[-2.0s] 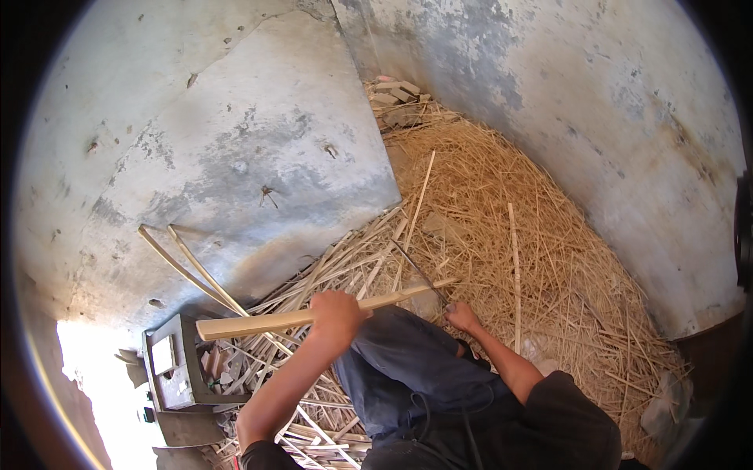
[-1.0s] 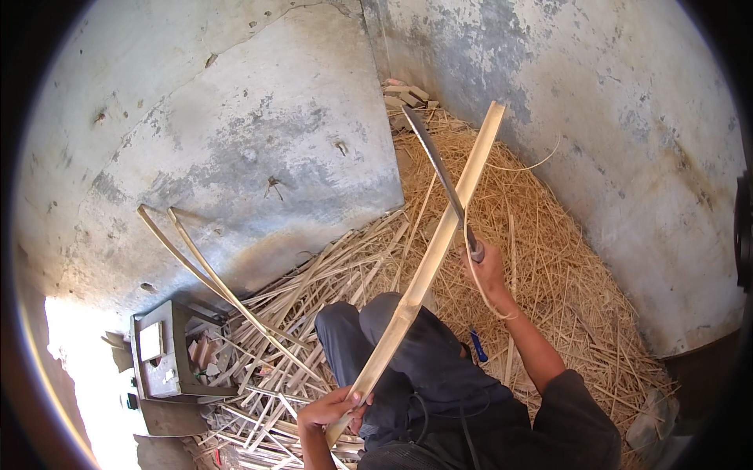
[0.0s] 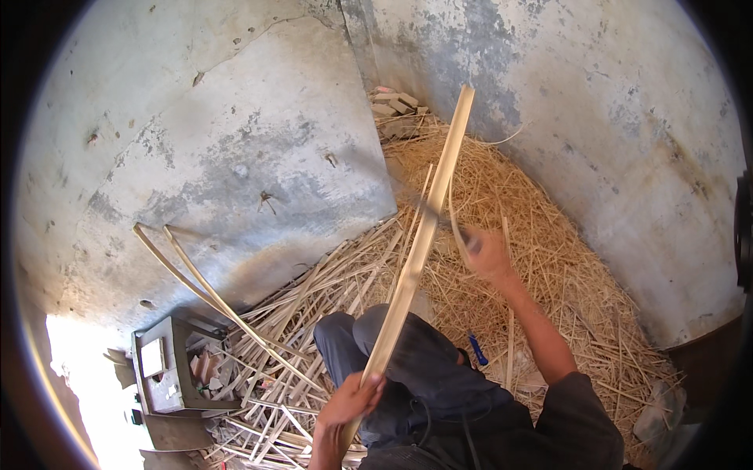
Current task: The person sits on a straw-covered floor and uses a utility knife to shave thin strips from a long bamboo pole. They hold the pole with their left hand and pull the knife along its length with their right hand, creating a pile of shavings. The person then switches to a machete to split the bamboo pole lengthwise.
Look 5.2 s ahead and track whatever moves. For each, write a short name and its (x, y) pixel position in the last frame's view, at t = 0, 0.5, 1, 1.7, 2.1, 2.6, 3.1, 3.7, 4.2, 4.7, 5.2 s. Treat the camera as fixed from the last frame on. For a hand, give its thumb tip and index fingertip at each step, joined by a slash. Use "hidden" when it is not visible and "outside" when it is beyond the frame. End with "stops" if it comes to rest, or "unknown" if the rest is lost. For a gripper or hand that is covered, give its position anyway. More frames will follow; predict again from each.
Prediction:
long split bamboo pole: (414, 268) (413, 272) (417, 290) (418, 293) (409, 331) (410, 316) (352, 323) (376, 250) (400, 239) (388, 225) (363, 225)
machete: (421, 206) (445, 174) (438, 178) (377, 278) (476, 190) (407, 269) (471, 278) (520, 284) (516, 295) stops
blue utility knife: (476, 349) (476, 349) (476, 349) (476, 349) (476, 349) (476, 349) (476, 349) (476, 349) (472, 341) (476, 342) (505, 296)
left hand: (381, 369)/(382, 389) (370, 384)/(371, 404) (372, 394)/(367, 414) (366, 393)/(358, 415) (346, 423)/(339, 441) (344, 409)/(335, 427) (308, 431)/(308, 448) (325, 375)/(325, 394) (350, 379)/(353, 400) (345, 383)/(353, 404) (330, 386)/(342, 405)
right hand: (465, 249)/(462, 241) (467, 243)/(473, 242) (483, 228)/(486, 225) (460, 268)/(458, 265) (499, 239)/(501, 239) (476, 268)/(476, 265) (530, 285)/(530, 297) (529, 319)/(535, 314) (471, 355)/(473, 350) (473, 354)/(484, 350) (510, 304)/(510, 306)

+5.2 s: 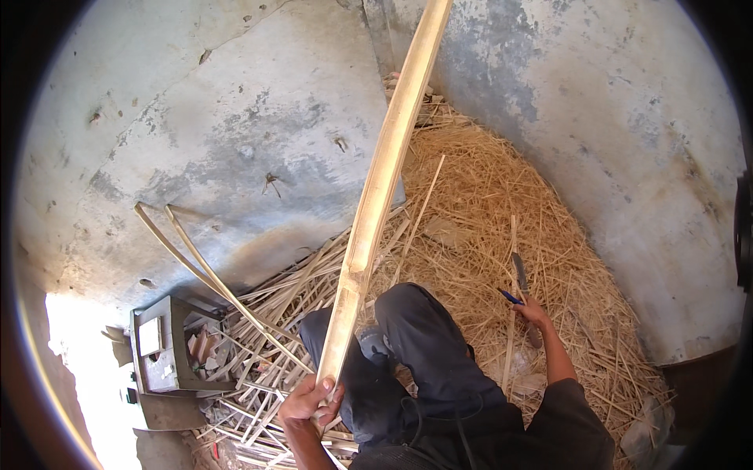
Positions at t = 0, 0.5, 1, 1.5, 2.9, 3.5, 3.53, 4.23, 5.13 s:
long split bamboo pole: (372, 214) (370, 220) (408, 233) (418, 233) (431, 244) (420, 249) (421, 249) (425, 247) (411, 266)
blue utility knife: (512, 298) (526, 339) (535, 310) (549, 276) (432, 295) (421, 339) (420, 346) (364, 371) (369, 349)
left hand: (326, 378)/(337, 397) (330, 377)/(340, 397) (350, 376)/(355, 394) (354, 381)/(359, 400) (391, 360)/(394, 354) (384, 354)/(392, 365) (385, 353)/(392, 365) (394, 355)/(387, 360) (384, 357)/(376, 365)
right hand: (515, 305)/(515, 306) (531, 337)/(531, 318) (543, 316)/(542, 300) (546, 282)/(544, 274) (415, 285)/(407, 256) (454, 308)/(455, 292) (452, 312)/(452, 293) (418, 343)/(419, 311) (416, 326)/(417, 298)

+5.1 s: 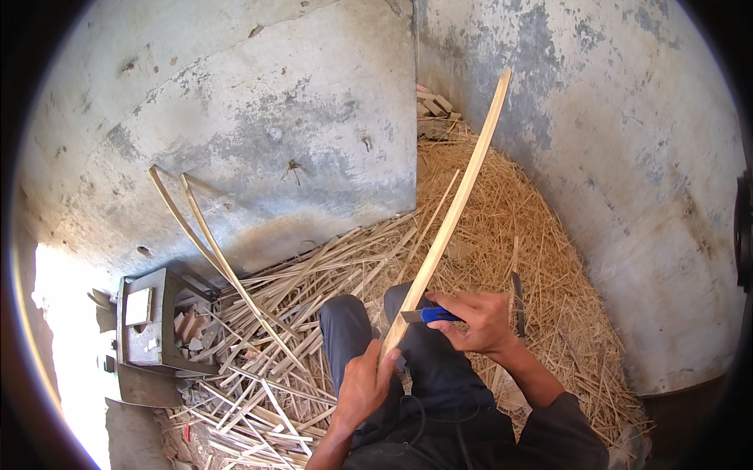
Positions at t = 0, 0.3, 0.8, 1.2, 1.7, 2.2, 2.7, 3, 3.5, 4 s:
long split bamboo pole: (431, 264) (448, 305) (421, 256) (435, 256) (432, 263) (429, 288) (425, 310) (418, 319) (402, 308) (437, 280)
blue utility knife: (435, 315) (543, 225) (441, 321) (438, 317) (439, 310) (473, 271) (501, 226) (512, 196) (548, 196) (484, 268)
left hand: (395, 350)/(384, 358) (397, 382)/(383, 386) (393, 346)/(379, 351) (400, 347)/(386, 349) (399, 349)/(385, 352) (394, 374)/(376, 376) (384, 390)/(366, 395) (380, 398)/(362, 402) (383, 375)/(366, 379) (413, 359)/(387, 358)
right hand: (433, 321)/(435, 294) (533, 224)/(531, 219) (435, 329)/(437, 308) (428, 327)/(434, 305) (431, 319)/(438, 299) (461, 276)/(469, 260) (490, 224)/(496, 218) (506, 191)/(511, 189) (538, 195)/(537, 195) (453, 271)/(456, 256)

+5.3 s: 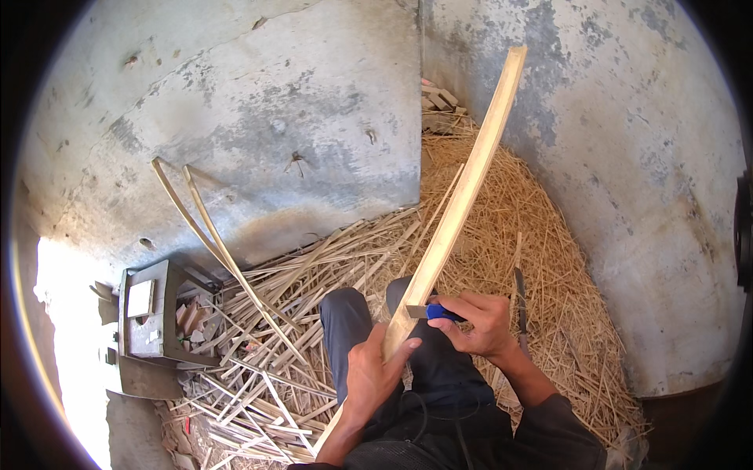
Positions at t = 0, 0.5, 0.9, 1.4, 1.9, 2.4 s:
long split bamboo pole: (438, 253) (437, 272) (435, 313) (405, 278) (427, 258) (426, 264)
blue utility knife: (439, 311) (487, 252) (540, 187) (502, 241) (424, 316) (467, 269)
left hand: (418, 340)/(394, 339) (411, 356)/(388, 359) (395, 393)/(372, 397) (377, 352)/(382, 368) (406, 336)/(394, 340) (407, 346)/(385, 350)
right hand: (431, 324)/(439, 302) (473, 259)/(480, 243) (534, 178)/(538, 177) (490, 245)/(492, 244) (418, 327)/(424, 306) (459, 265)/(466, 253)

